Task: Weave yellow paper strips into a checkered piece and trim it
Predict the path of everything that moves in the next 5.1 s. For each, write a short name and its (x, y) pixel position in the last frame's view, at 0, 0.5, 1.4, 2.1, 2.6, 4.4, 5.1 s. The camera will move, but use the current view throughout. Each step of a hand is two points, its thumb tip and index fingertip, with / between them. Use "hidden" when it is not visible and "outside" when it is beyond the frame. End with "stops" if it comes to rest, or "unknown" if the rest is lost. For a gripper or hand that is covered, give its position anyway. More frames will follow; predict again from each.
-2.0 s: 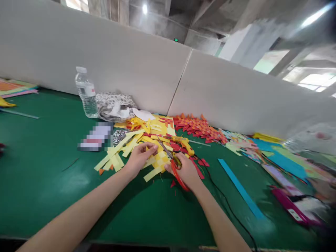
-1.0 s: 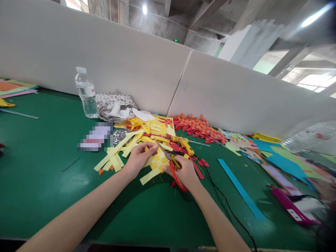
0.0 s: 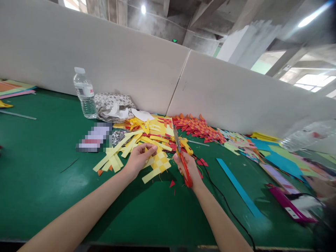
scissors with red and yellow handles: (180, 153) (178, 152) (186, 152) (182, 154) (183, 152) hidden (169, 160)
yellow checkered woven paper piece: (159, 162) (158, 158) (162, 153) (163, 157) (163, 157) (167, 155) (156, 153)
left hand: (158, 146)/(157, 150) (154, 142)/(153, 145) (160, 156)/(156, 145) (158, 149)/(156, 141) (159, 149)/(153, 145) (161, 152)/(156, 149) (153, 145)/(151, 146)
right hand: (172, 155)/(175, 160) (168, 161)/(173, 160) (176, 152)/(177, 156) (168, 164)/(175, 159) (169, 161)/(177, 157) unknown

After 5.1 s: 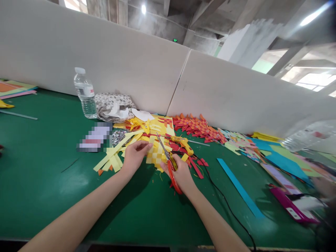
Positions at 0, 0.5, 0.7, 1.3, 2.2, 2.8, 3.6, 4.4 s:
yellow checkered woven paper piece: (156, 153) (158, 157) (158, 157) (159, 158) (160, 160) (156, 152) (154, 157) (155, 157)
left hand: (153, 145)/(151, 146) (157, 146)/(156, 147) (159, 147)/(157, 149) (159, 147)/(158, 148) (161, 151)/(159, 152) (149, 141)/(145, 145) (159, 149)/(156, 147) (159, 148)/(157, 148)
right hand: (161, 165)/(171, 166) (163, 166)/(169, 164) (163, 167)/(169, 164) (163, 166)/(172, 168) (163, 165)/(173, 169) (169, 160)/(176, 162) (165, 164)/(172, 164) (165, 164)/(172, 165)

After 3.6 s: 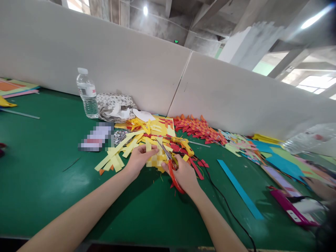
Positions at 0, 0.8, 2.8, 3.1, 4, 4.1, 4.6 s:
scissors with red and yellow handles: (171, 161) (171, 161) (184, 155) (177, 157) (169, 160) stops
right hand: (165, 164)/(172, 165) (165, 165)/(172, 166) (178, 152)/(178, 162) (170, 158)/(177, 164) (165, 163)/(174, 160) stops

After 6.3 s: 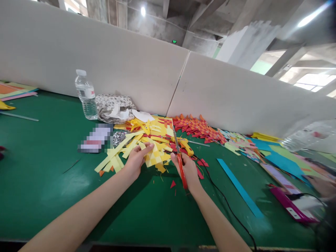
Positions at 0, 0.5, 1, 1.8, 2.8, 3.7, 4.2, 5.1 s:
scissors with red and yellow handles: (178, 154) (168, 160) (168, 160) (169, 160) (183, 152) (193, 151) (183, 149) (172, 157)
yellow checkered woven paper piece: (154, 155) (154, 158) (154, 158) (157, 157) (164, 158) (163, 168) (160, 171) (148, 140)
left hand: (154, 145)/(150, 144) (156, 146)/(154, 147) (156, 147)/(153, 148) (156, 147)/(154, 148) (164, 157)/(163, 156) (154, 150)/(156, 146) (162, 173)/(158, 163) (156, 148)/(151, 140)
right hand: (172, 156)/(179, 164) (163, 165)/(172, 164) (163, 165)/(173, 166) (164, 162)/(173, 167) (173, 153)/(174, 157) (175, 157)/(184, 154) (176, 155)/(180, 155) (174, 154)/(178, 149)

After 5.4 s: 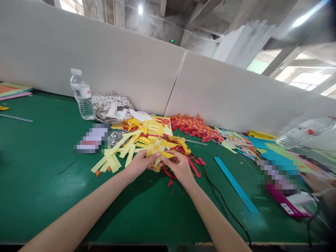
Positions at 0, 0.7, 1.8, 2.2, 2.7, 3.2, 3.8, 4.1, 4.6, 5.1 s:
yellow checkered woven paper piece: (157, 148) (158, 149) (159, 158) (157, 164) (136, 185) (134, 173) (136, 169) stops
left hand: (161, 153)/(162, 156) (159, 152)/(157, 158) (157, 152)/(153, 151) (153, 167)/(148, 167) (103, 128)/(103, 132) (112, 132)/(111, 135) (139, 155)/(140, 160) (143, 160)/(143, 166) (143, 160)/(143, 164) (116, 134)/(117, 136)
right hand: (162, 159)/(163, 153) (175, 150)/(175, 144) (166, 159)/(168, 150) (163, 161)/(164, 160) (139, 184)/(144, 180) (137, 172)/(142, 170) (147, 164)/(147, 153) (146, 165)/(143, 161) (145, 165)/(143, 163) (152, 158)/(152, 159)

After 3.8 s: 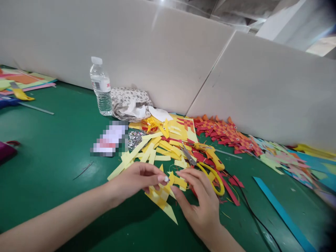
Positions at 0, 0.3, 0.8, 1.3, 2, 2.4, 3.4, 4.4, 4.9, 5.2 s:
small googly eye sticker: (166, 179) (171, 186) hidden hidden hidden hidden hidden hidden hidden hidden
left hand: (167, 175)/(166, 181) (172, 183)/(170, 188) (171, 182)/(169, 186) (136, 140)/(137, 141) (129, 141)/(132, 138) (130, 140)/(131, 140) (125, 141)/(128, 138) (175, 177)/(180, 178) (168, 179)/(175, 179) (168, 179)/(174, 181)
right hand: (175, 188)/(177, 173) (173, 188)/(170, 183) (172, 188)/(171, 186) (182, 180)/(182, 180) (170, 189)/(164, 189) (168, 189)/(165, 194) (136, 140)/(135, 140) (178, 178)/(184, 178) (176, 177)/(178, 179) (176, 176)/(180, 177)

